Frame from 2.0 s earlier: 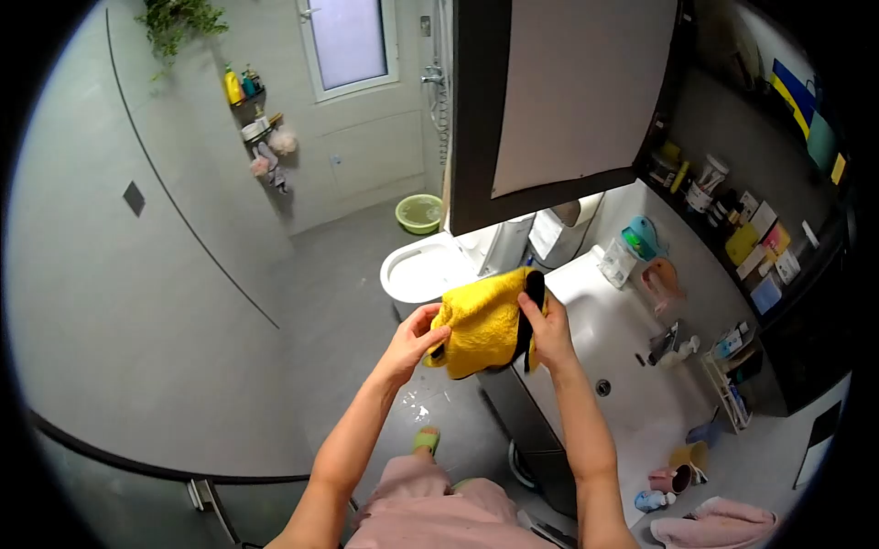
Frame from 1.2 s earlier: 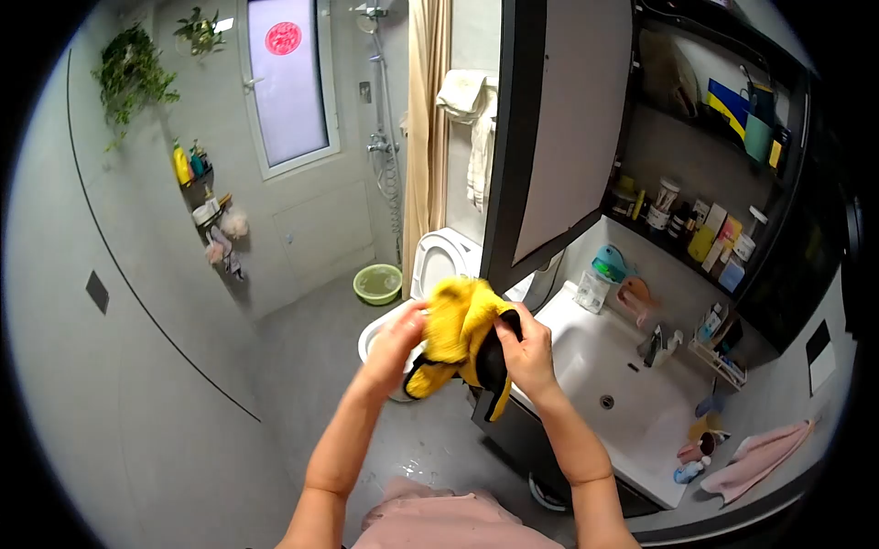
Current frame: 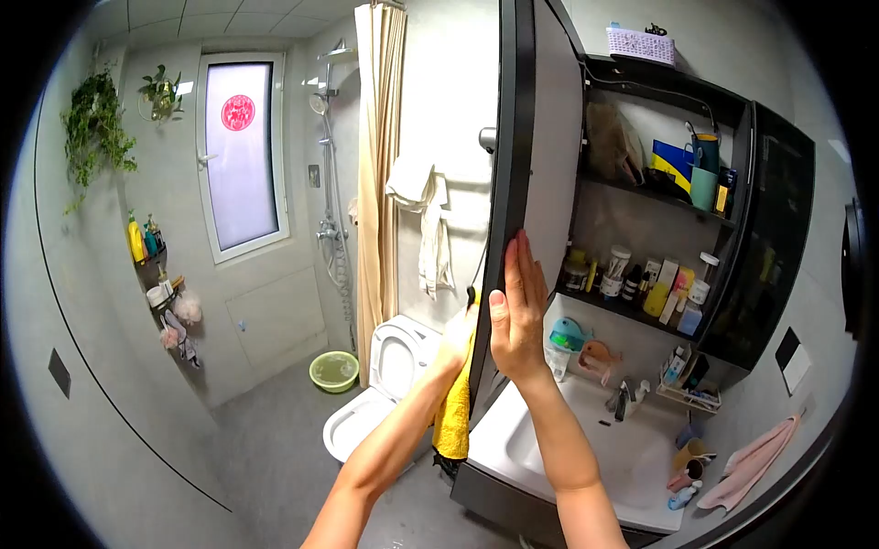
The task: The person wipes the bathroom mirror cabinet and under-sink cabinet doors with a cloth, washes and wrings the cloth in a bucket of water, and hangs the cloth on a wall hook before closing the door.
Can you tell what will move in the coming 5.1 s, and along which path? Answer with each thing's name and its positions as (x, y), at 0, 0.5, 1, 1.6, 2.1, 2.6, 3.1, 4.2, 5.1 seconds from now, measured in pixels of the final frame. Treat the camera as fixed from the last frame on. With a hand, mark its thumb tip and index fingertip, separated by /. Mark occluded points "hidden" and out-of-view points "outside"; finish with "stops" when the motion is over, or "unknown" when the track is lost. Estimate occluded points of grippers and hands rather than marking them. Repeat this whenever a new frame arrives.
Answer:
yellow cloth with black trim: (455, 398) (461, 184) (489, 242) (472, 269) (463, 269) (460, 437) (505, 247) (488, 385) (464, 416)
left hand: (481, 305)/(490, 297) (441, 104)/(454, 117) (474, 185)/(487, 195) (484, 296)/(462, 262) (473, 291)/(450, 251) (460, 436)/(447, 407) (439, 353)/(447, 331) (458, 396)/(452, 395) (450, 399)/(451, 392)
right hand: (498, 293)/(515, 242) (478, 286)/(494, 238) (510, 300)/(530, 250) (503, 288)/(503, 242) (494, 328)/(486, 291) (463, 471)/(474, 423) (488, 182)/(528, 131) (475, 389)/(495, 368) (453, 427)/(462, 406)

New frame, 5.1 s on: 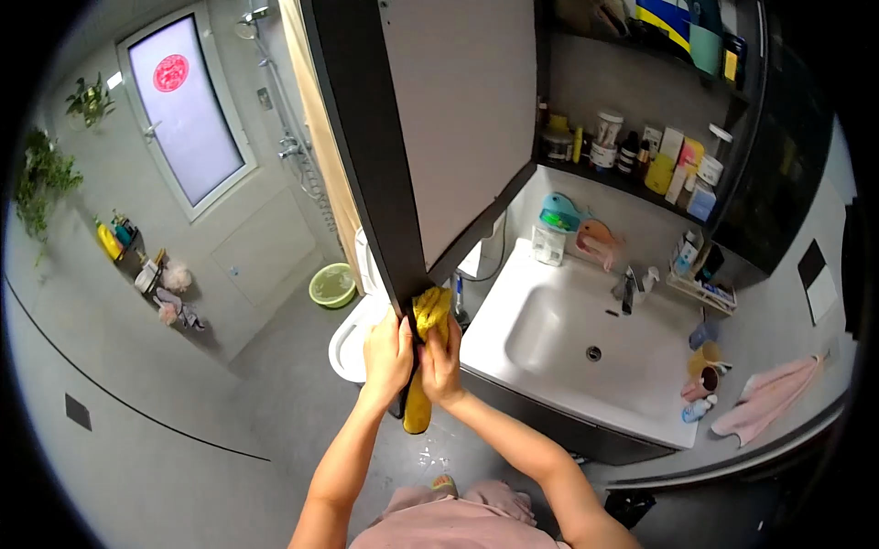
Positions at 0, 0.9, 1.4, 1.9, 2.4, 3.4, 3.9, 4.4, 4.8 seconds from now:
yellow cloth with black trim: (427, 336) (535, 380) (661, 433) (556, 461) (485, 491) (584, 420) (598, 407) stops
dark vanity door with pale edge: (508, 405) (508, 405) (531, 411) (495, 431) (437, 440) (416, 443) stops
left hand: (406, 318)/(409, 307) (502, 410)/(505, 405) (591, 439)/(591, 424) (535, 496)/(532, 487) (402, 506)/(401, 486) (528, 484)/(520, 471) (517, 465)/(515, 457) (502, 446)/(505, 441) (497, 448)/(499, 441)
right hand: (422, 348)/(426, 322) (526, 383)/(524, 364) (663, 436)/(666, 417) (571, 467)/(563, 450) (497, 496)/(486, 481) (576, 382)/(576, 366) (562, 439)/(566, 425) (518, 422)/(521, 410) (518, 421)/(517, 416)

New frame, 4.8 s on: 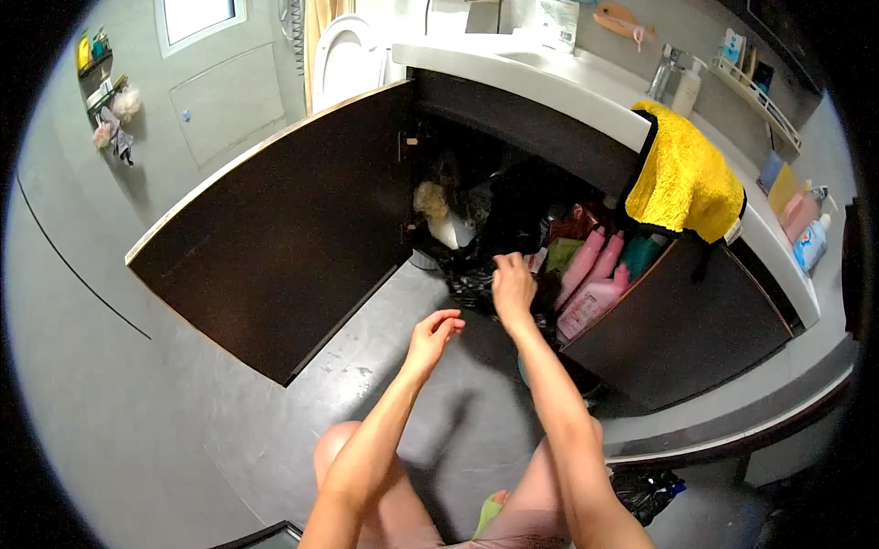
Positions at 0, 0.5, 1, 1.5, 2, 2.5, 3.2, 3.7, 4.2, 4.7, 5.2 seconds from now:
black plastic bags: (481, 281) (434, 318) (416, 336) (419, 331) (413, 299) (417, 301) (425, 307) (412, 320) (462, 314) (457, 333) (433, 421)
left hand: (452, 323)/(458, 312) (415, 309)/(415, 296) (402, 319)/(405, 310) (400, 311)/(401, 302) (377, 299)/(383, 289) (408, 319)/(407, 301) (424, 314)/(415, 300) (418, 313)/(425, 308) (392, 306)/(383, 290) (405, 333)/(408, 321) (390, 435)/(372, 432)
right hand: (499, 271)/(498, 259) (481, 276)/(480, 265) (496, 234)/(515, 217) (503, 212)/(518, 205) (450, 290)/(456, 279) (424, 311)/(450, 274) (432, 343)/(439, 307) (416, 347)/(419, 317) (506, 298)/(503, 293) (496, 313)/(488, 314) (490, 388)/(493, 376)

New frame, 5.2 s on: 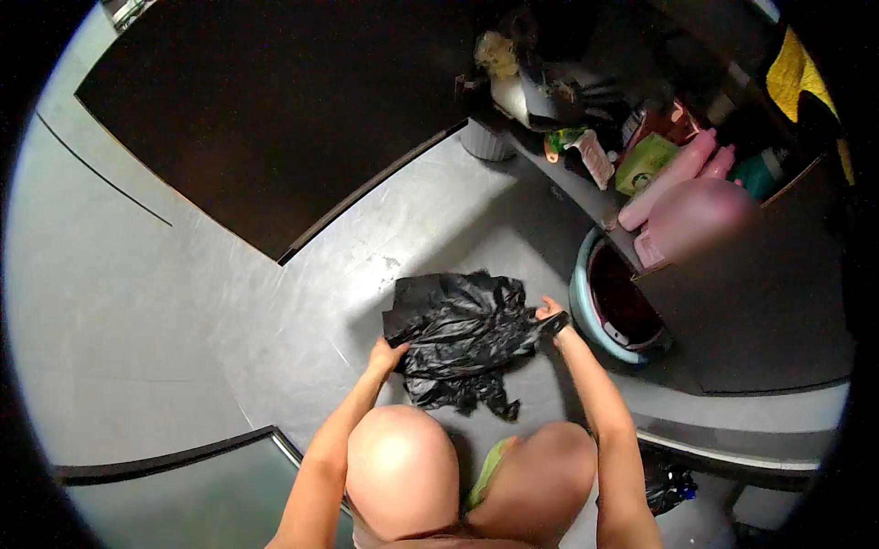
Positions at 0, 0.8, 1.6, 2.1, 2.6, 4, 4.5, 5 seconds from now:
black plastic bags: (460, 336) (430, 327) (462, 327) (464, 330) (447, 337) (458, 312) (467, 285) (461, 284)
left hand: (406, 344)/(387, 337) (401, 289)/(406, 280) (429, 340)/(429, 342) (432, 317)/(434, 319) (395, 355)/(388, 355) (418, 340)/(407, 333) (409, 294)/(396, 270) (411, 330)/(415, 314)
right hand: (533, 310)/(540, 297) (475, 292)/(492, 289) (509, 313)/(525, 295) (528, 297)/(536, 296) (498, 324)/(511, 313) (509, 328)/(516, 314) (524, 279)/(533, 245) (521, 312)/(518, 302)

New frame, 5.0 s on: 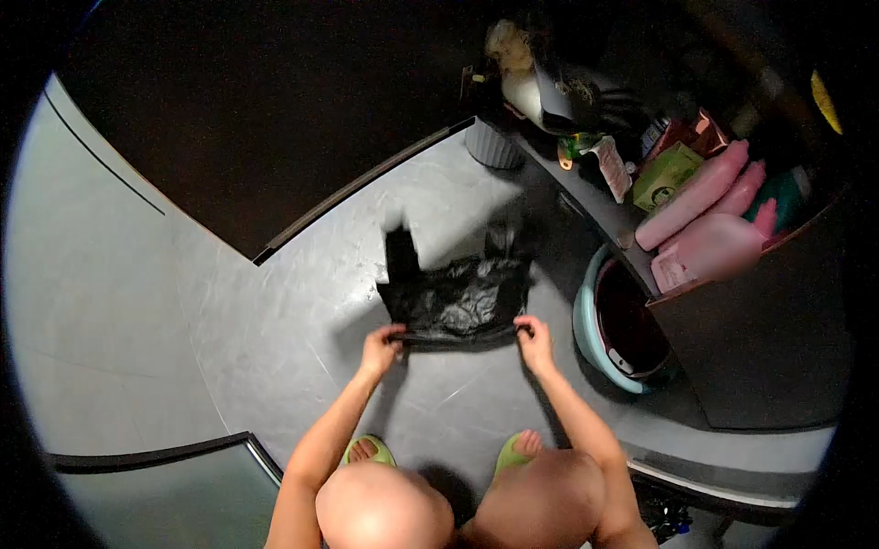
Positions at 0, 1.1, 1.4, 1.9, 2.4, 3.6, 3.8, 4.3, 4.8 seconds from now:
black plastic bags: (456, 299) (423, 323) (401, 328) (395, 330) (426, 306) (575, 59) (589, 63) stops
left hand: (398, 345)/(403, 328) (448, 383)/(444, 363) (409, 401)/(408, 388) (405, 403)/(393, 368) (399, 339)/(416, 318) (565, 93)/(577, 64) (587, 89)/(599, 47) unknown
right hand: (520, 332)/(517, 322) (447, 334)/(450, 316) (398, 357)/(398, 342) (381, 346)/(374, 342) (465, 309)/(436, 268) (585, 93)/(584, 77) (641, 77)/(644, 58) unknown

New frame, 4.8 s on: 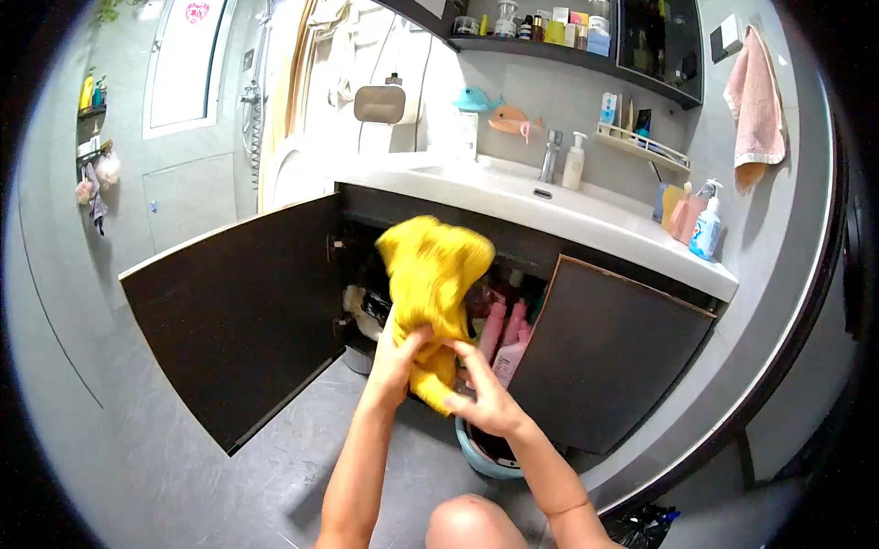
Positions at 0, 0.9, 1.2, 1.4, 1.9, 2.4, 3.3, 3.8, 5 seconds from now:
yellow cloth with black trim: (431, 291) (621, 271) (467, 213) (384, 213) (485, 262) (436, 241) (536, 285) (629, 318) (440, 401)
left hand: (429, 325)/(420, 293) (438, 338)/(440, 318) (380, 331)/(383, 317) (351, 325)/(355, 312) (350, 332)/(356, 323) (406, 335)/(408, 318) (471, 343)/(474, 325) (506, 369)/(516, 356) (396, 374)/(403, 370)
right hand: (439, 400)/(445, 340) (581, 272)/(604, 232) (430, 218)/(408, 184) (347, 222)/(327, 206) (447, 256)/(438, 232) (404, 239)/(396, 217) (541, 277)/(541, 254) (612, 320)/(642, 289) (411, 373)/(414, 362)

